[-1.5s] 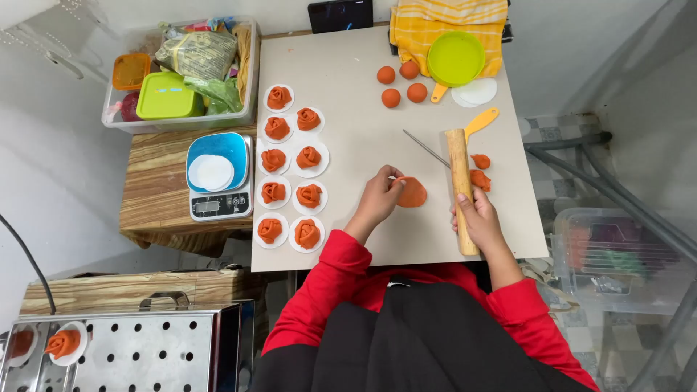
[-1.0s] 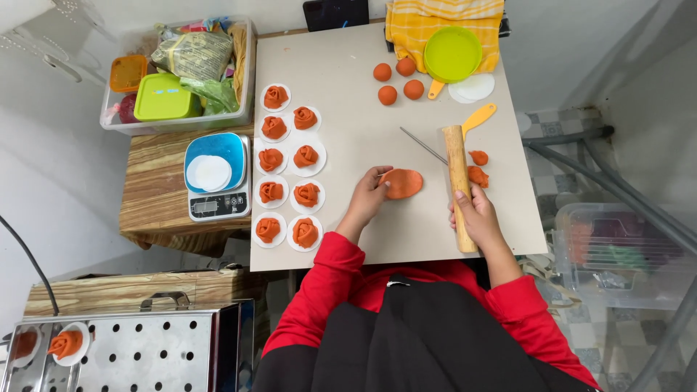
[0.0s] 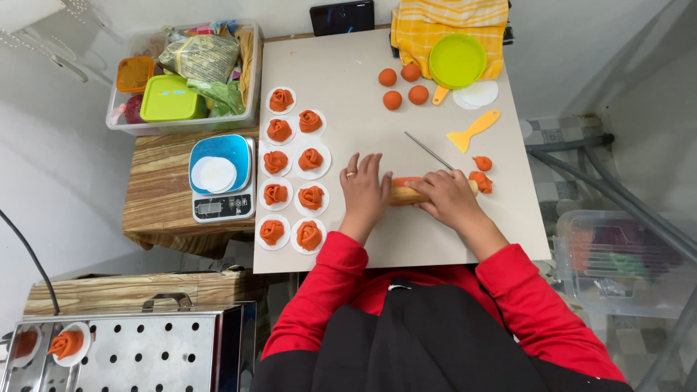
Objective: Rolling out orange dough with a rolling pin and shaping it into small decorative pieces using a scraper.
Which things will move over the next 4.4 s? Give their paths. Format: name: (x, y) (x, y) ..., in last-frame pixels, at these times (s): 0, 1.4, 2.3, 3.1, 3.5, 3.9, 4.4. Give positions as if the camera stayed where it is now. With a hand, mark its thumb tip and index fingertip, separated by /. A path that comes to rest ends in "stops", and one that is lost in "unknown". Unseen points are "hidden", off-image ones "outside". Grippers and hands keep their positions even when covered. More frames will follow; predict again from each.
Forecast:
wooden rolling pin: (419, 193) (409, 167) (410, 191) (408, 187) (406, 173) (404, 162) (405, 161)
thin metal stick: (429, 150) (444, 113) (453, 128) stops
left hand: (388, 175)/(380, 157) (384, 137)/(367, 122) (389, 186)/(376, 168) (384, 177)/(375, 158) (379, 156)/(370, 137) (379, 138)/(365, 119) (380, 138)/(364, 120)
right hand: (416, 204)/(414, 186) (424, 142)/(433, 116) (429, 186)/(432, 162) (424, 174)/(433, 150) (421, 153)/(430, 125) (416, 133)/(431, 103) (416, 134)/(432, 103)

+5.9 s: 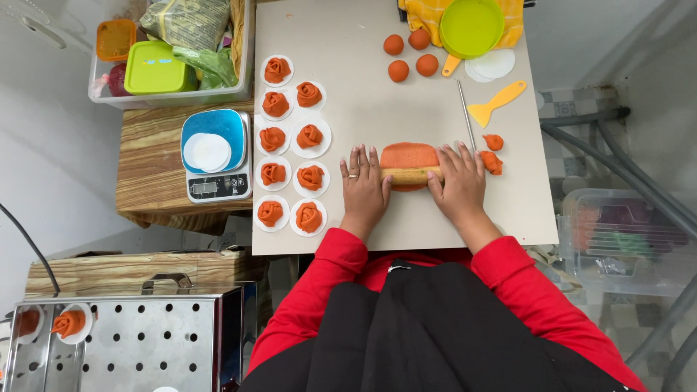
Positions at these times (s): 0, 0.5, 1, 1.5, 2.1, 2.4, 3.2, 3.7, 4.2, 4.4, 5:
wooden rolling pin: (412, 175) (415, 177) (414, 149) (413, 133) (413, 134) (413, 140) (408, 164) (409, 176) (410, 156) (410, 148) (409, 132)
left hand: (391, 176)/(373, 149) (396, 180)/(374, 151) (402, 130)/(372, 97) (401, 105)/(367, 77) (401, 102)/(366, 73) (402, 114)/(368, 81) (402, 171)/(374, 133) (400, 196)/(377, 163) (399, 152)/(375, 124) (397, 133)/(373, 112) (394, 110)/(366, 88)
right hand: (429, 174)/(438, 151) (429, 177)/(440, 148) (421, 127)/(434, 97) (415, 106)/(439, 66) (416, 104)/(440, 65) (418, 112)/(440, 78) (421, 160)/(432, 133) (421, 185)/(432, 156) (416, 143)/(430, 115) (413, 127)/(427, 101) (407, 108)/(431, 74)

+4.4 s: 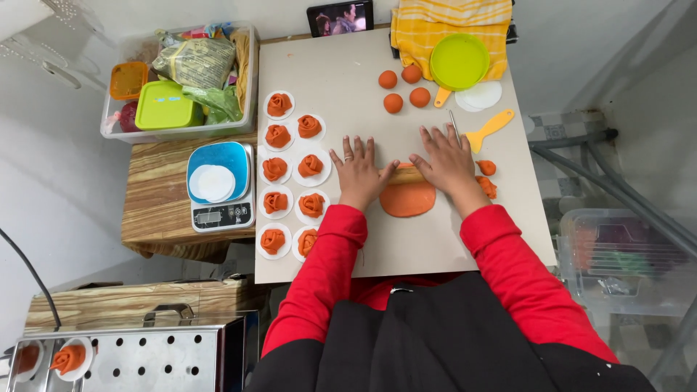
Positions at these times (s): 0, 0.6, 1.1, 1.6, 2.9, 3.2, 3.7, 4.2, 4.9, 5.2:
wooden rolling pin: (407, 174) (406, 160) (406, 159) (407, 165) (409, 202) (410, 202) (407, 201) (406, 192) (406, 196) (406, 200)
flattened orange dough: (407, 193) (407, 188) (407, 188) (407, 189) (406, 186) (406, 187) (403, 187) (405, 183) (403, 177) (401, 177)
left hand: (395, 161)/(371, 141) (391, 139)/(364, 120) (390, 135)/(363, 117) (389, 141)/(362, 125) (393, 221)/(375, 196) (393, 215)/(377, 196) (395, 171)/(376, 154) (388, 154)/(370, 143) (393, 166)/(374, 150) (391, 173)/(374, 157)
right hand: (410, 155)/(422, 130) (403, 137)/(425, 106) (407, 134)/(423, 109) (411, 139)/(425, 115) (424, 209)/(435, 186) (423, 210)/(432, 188) (406, 169)/(411, 155) (407, 149)/(412, 134) (406, 164)/(413, 139) (408, 175)/(415, 148)

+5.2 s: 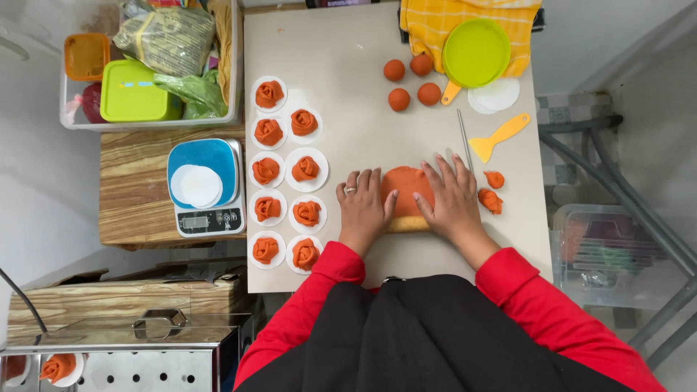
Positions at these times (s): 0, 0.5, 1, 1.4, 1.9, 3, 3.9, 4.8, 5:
wooden rolling pin: (411, 223) (411, 223) (412, 220) (413, 223) (412, 210) (416, 204) (415, 176) stops
left hand: (397, 192)/(378, 171) (396, 191)/(378, 170) (392, 180)/(377, 162) (404, 207)/(378, 178) (407, 186)/(377, 159) (403, 194)/(379, 162) (397, 145)/(372, 120) (388, 136)/(371, 116) (392, 145)/(375, 124)
right hand: (415, 196)/(424, 165) (416, 195)/(427, 162) (420, 180)/(428, 158) (417, 202)/(428, 169) (409, 182)/(429, 147) (429, 183)/(440, 151) (428, 140)/(445, 105) (433, 134)/(451, 96) (433, 140)/(449, 105)

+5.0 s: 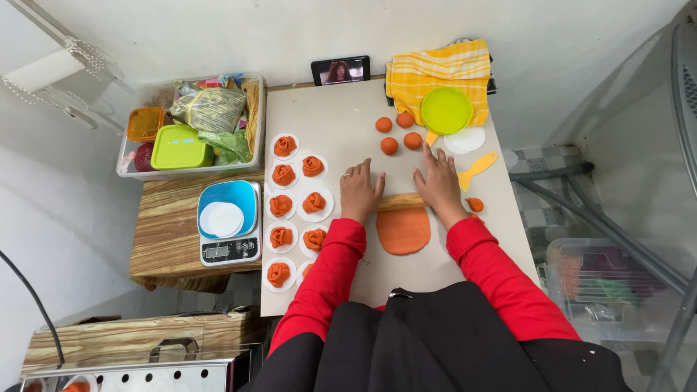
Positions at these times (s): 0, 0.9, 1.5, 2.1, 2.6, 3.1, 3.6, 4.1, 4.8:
wooden rolling pin: (403, 201) (409, 224) (453, 235) (467, 231) (466, 229) (466, 230) (469, 229) (466, 230) (462, 228)
flattened orange dough: (403, 226) (403, 227) (404, 227) (406, 229) (406, 233) (425, 247) (438, 247) (413, 237) (410, 238)
left hand: (384, 176)/(369, 162) (397, 210)/(390, 195) (401, 206)/(402, 194) (407, 207)/(408, 205) (412, 215)/(409, 216) (422, 249)/(418, 247) (425, 223)/(427, 224) (390, 243)/(375, 225) (394, 224)/(387, 217)
right hand: (416, 169)/(425, 144) (416, 235)/(418, 211) (464, 244)/(477, 231) (471, 244)/(488, 229) stops

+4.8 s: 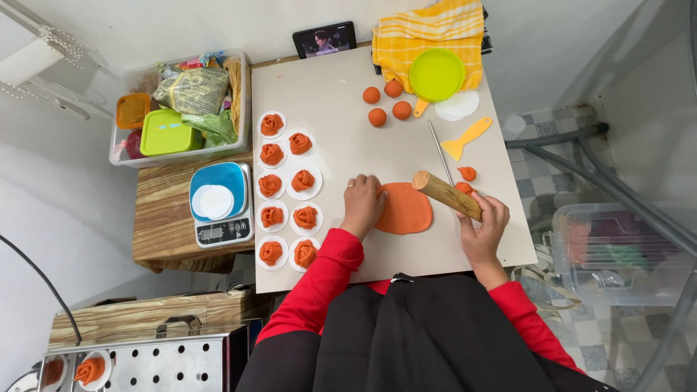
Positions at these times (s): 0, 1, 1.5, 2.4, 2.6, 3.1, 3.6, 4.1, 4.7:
wooden rolling pin: (449, 195) (445, 194) (445, 194) (451, 195) (450, 194) (448, 196) (449, 195) (445, 196) (430, 204)
flattened orange dough: (401, 208) (403, 210) (404, 213) (407, 236) (401, 209) stops
left hand: (384, 195)/(376, 188) (399, 189)/(398, 184) (409, 193)/(408, 193) (420, 216)/(422, 214) (402, 181)/(401, 158) (372, 205)/(367, 189) (374, 200)/(367, 203) (368, 202)/(363, 192) (373, 211)/(362, 190)
right hand: (456, 211)/(473, 194) (453, 211)/(470, 193) (453, 212)/(471, 193) (456, 211)/(474, 194) (457, 210)/(474, 193) (455, 212)/(472, 195) (455, 213)/(472, 195) (453, 214)/(470, 197) (443, 217)/(457, 200)

